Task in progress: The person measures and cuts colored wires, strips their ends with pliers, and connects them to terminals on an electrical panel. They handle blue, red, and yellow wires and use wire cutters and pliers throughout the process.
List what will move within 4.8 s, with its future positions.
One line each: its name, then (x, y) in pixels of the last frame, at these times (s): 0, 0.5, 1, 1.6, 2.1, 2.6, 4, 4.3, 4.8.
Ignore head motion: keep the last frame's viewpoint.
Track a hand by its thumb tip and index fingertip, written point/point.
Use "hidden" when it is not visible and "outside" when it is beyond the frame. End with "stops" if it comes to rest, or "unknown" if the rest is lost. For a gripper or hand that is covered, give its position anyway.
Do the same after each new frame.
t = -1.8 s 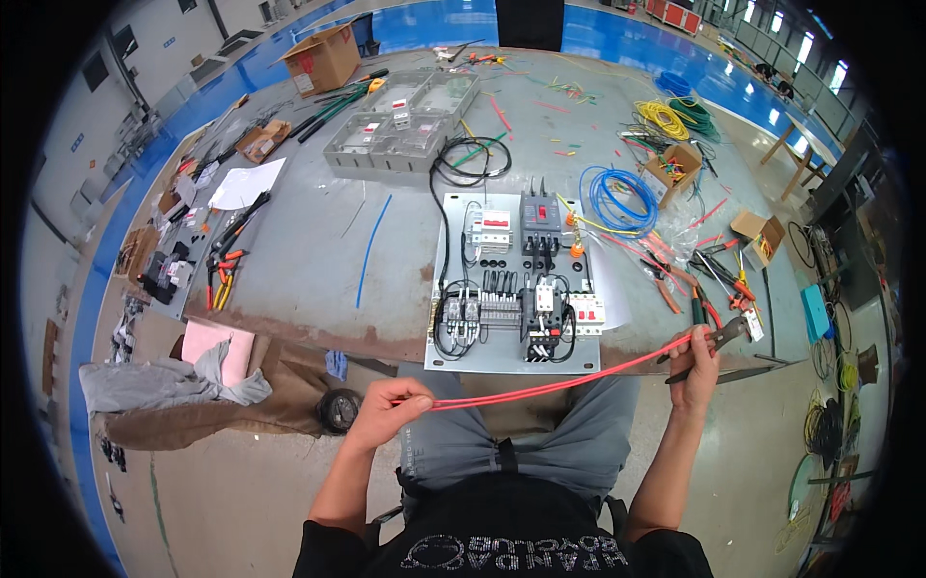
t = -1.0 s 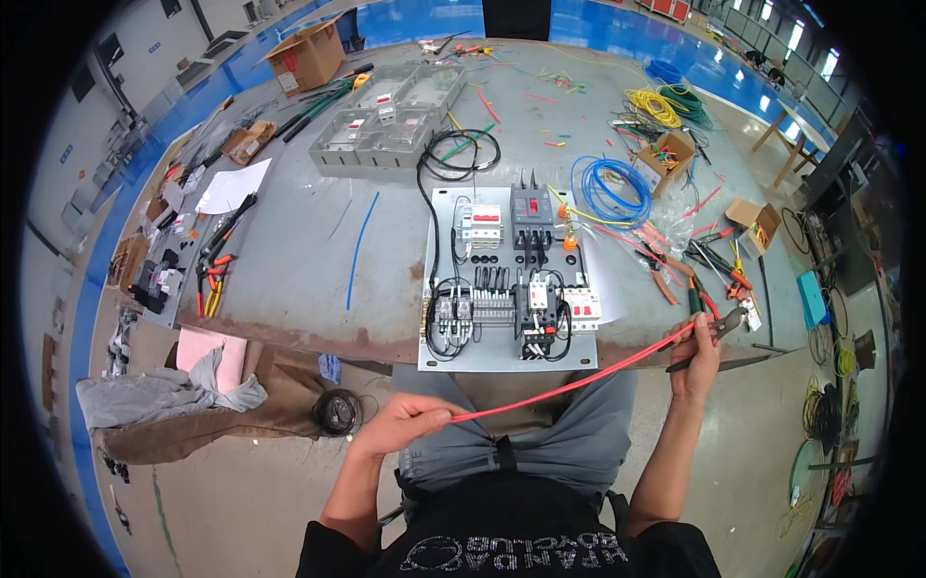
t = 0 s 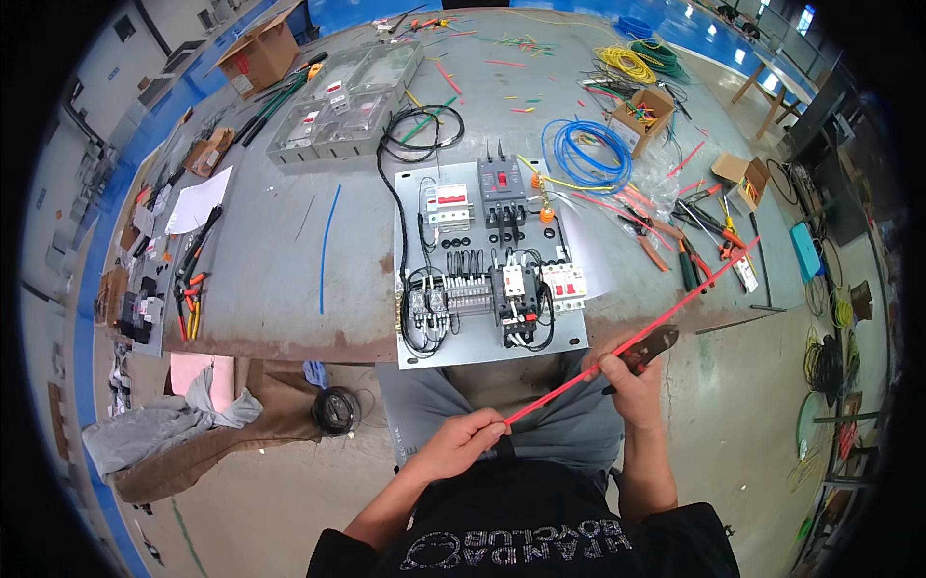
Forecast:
pair of long red wires: (637, 337) (651, 324) (623, 370) (613, 363) (339, 219) (345, 250) (348, 259) stops
dark-handled wire cutters: (641, 354) (615, 373) (712, 326) (681, 334) (644, 214) (649, 217) (577, 267) (582, 276) (580, 295)
short red wire: (608, 207) (608, 207) (608, 207) (608, 207) (608, 207) (623, 204) (518, 246) (522, 250) (512, 238)
left hand: (502, 427)/(508, 432) (528, 421)/(532, 419) (491, 446)/(494, 443) (488, 449)/(496, 448) (349, 348)/(361, 343) (347, 315)/(350, 312) (492, 190)/(504, 202) (492, 190)/(506, 202) (497, 183)/(508, 191)
right hand: (603, 360)/(601, 359) (586, 372)/(578, 376) (700, 314)/(687, 319) (658, 329)/(644, 332) (640, 226)/(648, 224) (648, 220)/(653, 222) (548, 301)/(544, 290) (546, 307)/(541, 292) (548, 328)/(541, 318)

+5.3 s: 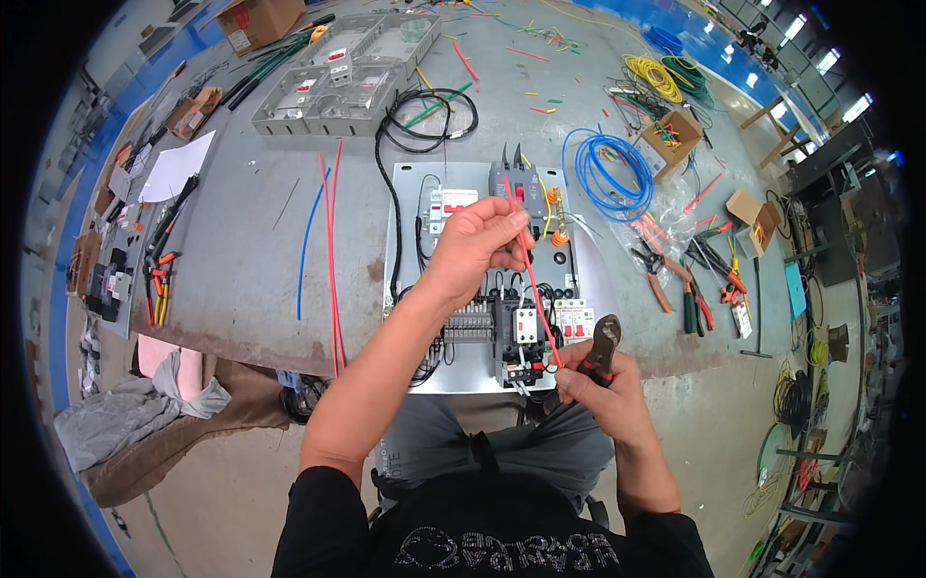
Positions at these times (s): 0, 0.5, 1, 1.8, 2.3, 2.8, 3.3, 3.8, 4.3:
pair of long red wires: (331, 260) (331, 260) (331, 260) (331, 260) (331, 260) (331, 260) (331, 260) (324, 265) (313, 251)
dark-handled wire cutters: (600, 354) (595, 367) (599, 369) (607, 398) (607, 396) (645, 391) (652, 322) (644, 334) (682, 457)
short red wire: (531, 277) (532, 288) (547, 273) (542, 290) (552, 272) (618, 295) (636, 260) (648, 235) hidden
left hand: (521, 212)/(527, 219) (520, 212)/(525, 224) (569, 335)/(566, 328) (575, 374)/(574, 370) (582, 384)/(580, 381) (565, 348)/(571, 349) (333, 287)/(313, 288) (337, 325)/(326, 326) (330, 321)/(326, 319)
right hand: (559, 378)/(554, 361) (556, 395)/(556, 382) (559, 393)/(560, 388) (572, 410)/(571, 408) (573, 411)/(573, 411) (615, 395)/(614, 392) (641, 319)/(635, 323) (631, 331)/(626, 338) (669, 448)/(666, 456)

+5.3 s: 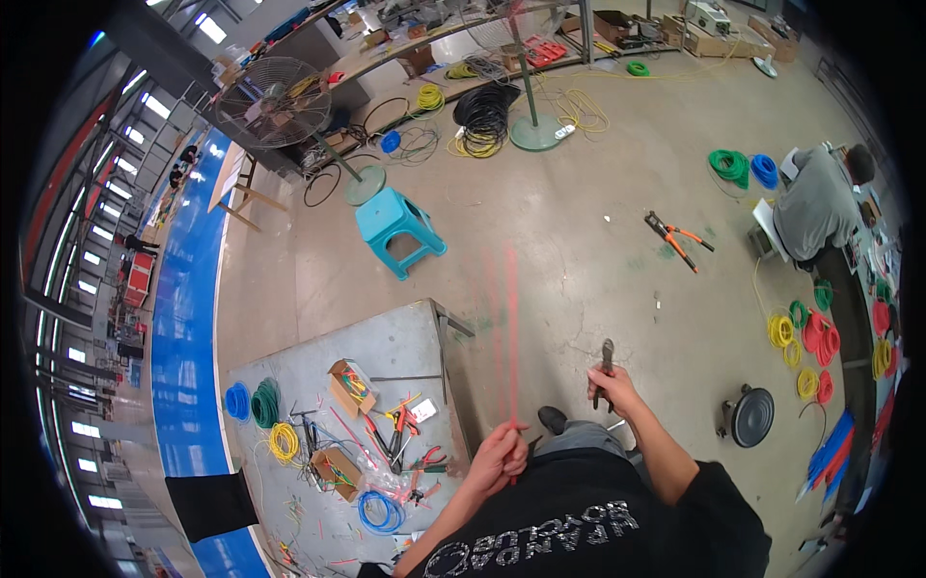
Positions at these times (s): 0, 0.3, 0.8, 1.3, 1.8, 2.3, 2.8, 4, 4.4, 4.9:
pair of long red wires: (511, 354) (605, 307) (550, 253) (526, 211) (460, 122) (414, 87) (406, 51) hidden hidden hidden
dark-handled wire cutters: (605, 368) (606, 345) (595, 263) (574, 221) (484, 131) (426, 96) (420, 57) hidden hidden hidden
left hand: (513, 433)/(527, 428) (560, 384)/(577, 386) (500, 319)/(509, 332) (479, 262)/(484, 274) (437, 175)/(442, 186) (409, 137)/(414, 141) (395, 126)/(400, 129) (420, 153)/(419, 154) (421, 159)/(421, 160) (424, 159)/(424, 160)
right hand: (588, 371)/(589, 377) (584, 352)/(581, 351) (582, 254)/(579, 259) (562, 214)/(561, 220) (475, 135)/(476, 139) (419, 101)/(419, 105) (414, 63)/(414, 65) (466, 128)/(474, 129) stops

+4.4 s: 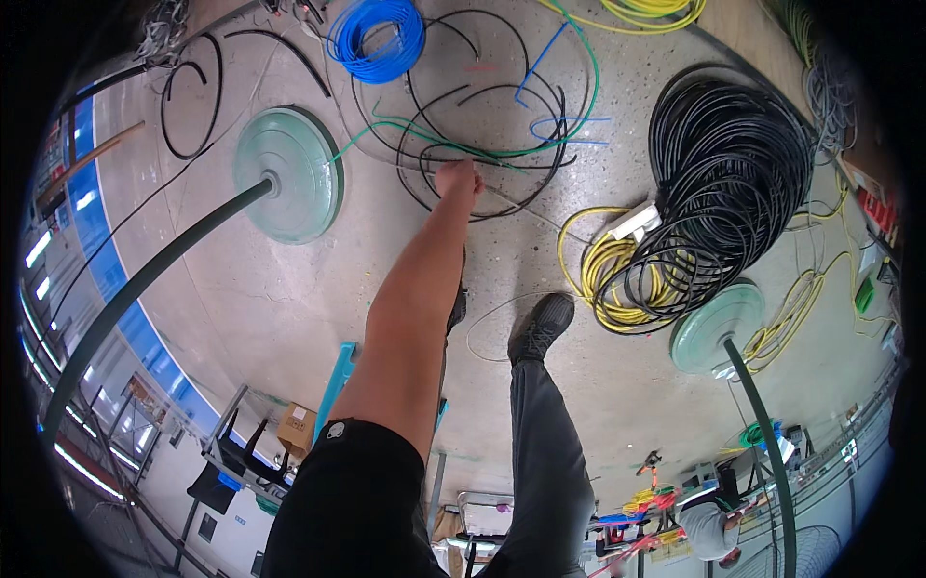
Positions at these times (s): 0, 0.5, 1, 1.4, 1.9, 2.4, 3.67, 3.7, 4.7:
pair of long red wires: hidden hidden (612, 541) outside hidden hidden hidden hidden hidden
dark-handled wire cutters: hidden hidden (577, 572) outside hidden hidden hidden hidden hidden
green wire piece: (470, 152) (480, 150) (529, 231) hidden hidden hidden hidden hidden hidden
left hand: (472, 157)/(472, 167) (483, 146)/(481, 158) (546, 276)/(548, 290) outside unknown
right hand: (560, 562)/(568, 557) (551, 559)/(561, 554) (563, 569)/(569, 561) outside unknown

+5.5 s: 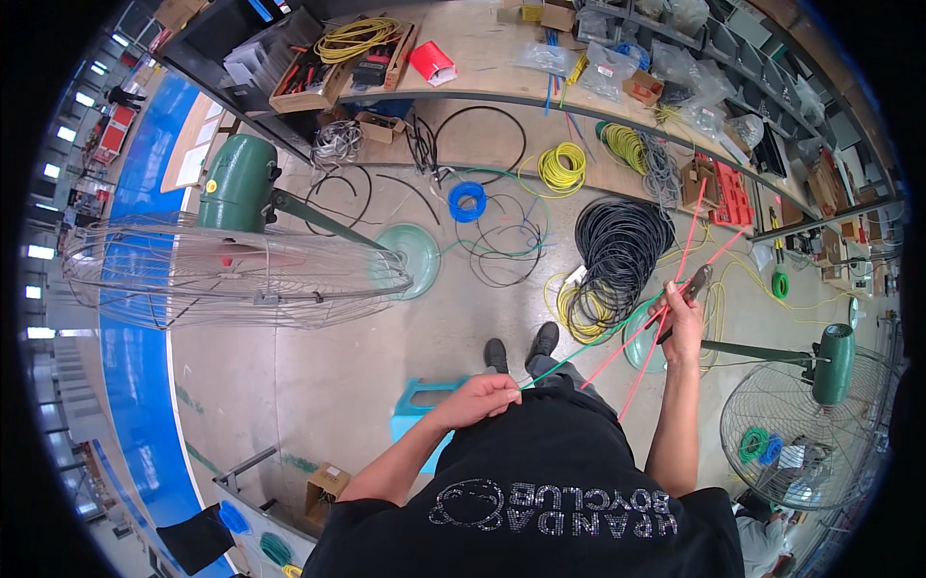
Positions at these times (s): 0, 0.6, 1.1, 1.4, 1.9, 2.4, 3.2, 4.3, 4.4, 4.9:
pair of long red wires: (666, 303) (659, 306) (693, 358) (663, 453) (644, 551) (642, 570) outside outside outside outside
dark-handled wire cutters: (686, 295) (676, 300) (667, 380) (669, 472) outside outside outside outside outside outside
left hand: (516, 392)/(518, 403) (536, 311)/(522, 288) (593, 395)/(599, 391) (560, 434)/(562, 436) (579, 507)/(574, 506) (591, 542)/(588, 542) (621, 563)/(612, 560) outside outside outside
right hand: (672, 283)/(666, 289) (659, 292)/(655, 293) (649, 370)/(648, 368) (658, 456)/(655, 453) (673, 571)/(673, 566) outside outside outside outside outside

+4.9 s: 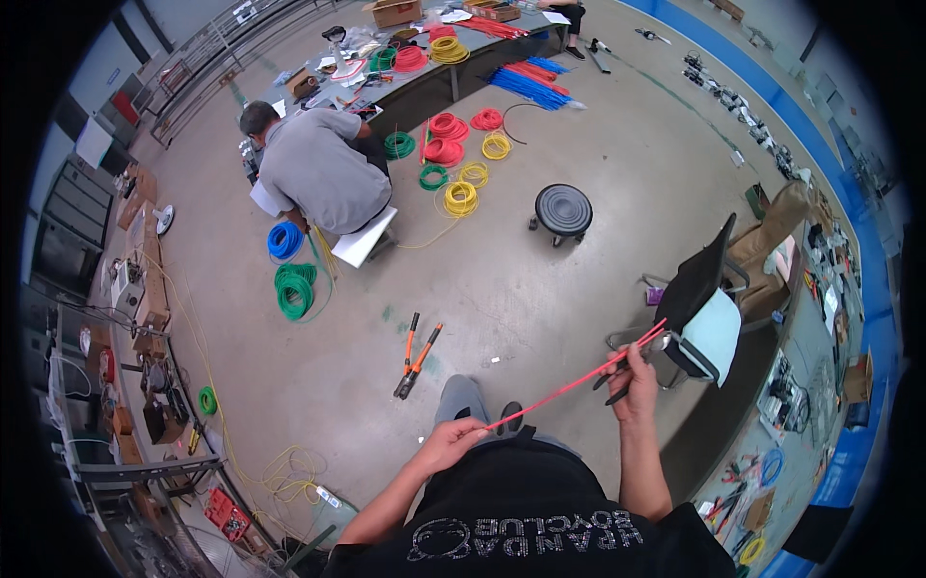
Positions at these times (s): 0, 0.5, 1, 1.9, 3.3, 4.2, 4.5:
pair of long red wires: (582, 380) (492, 192) (512, 147) (485, 124) (455, 151) (477, 147) (477, 152)
dark-handled wire cutters: (631, 364) (665, 274) (635, 207) (559, 99) (468, 165) (480, 134) (486, 161)
coiled yellow wire: (460, 198) (460, 198) (460, 198) (460, 198) (456, 190) (469, 174) (466, 178)
left hand: (485, 431)/(488, 433) (469, 245)/(474, 252) (505, 172)/(509, 175) (497, 143)/(501, 145) (463, 164)/(465, 168) (492, 167)/(495, 171) (492, 162)/(495, 164)
right hand: (637, 345)/(623, 350) (660, 258)/(656, 265) (626, 211)/(628, 217) (556, 105)/(563, 106) (462, 164)/(460, 169) (473, 128)/(471, 133) (481, 160)/(479, 166)

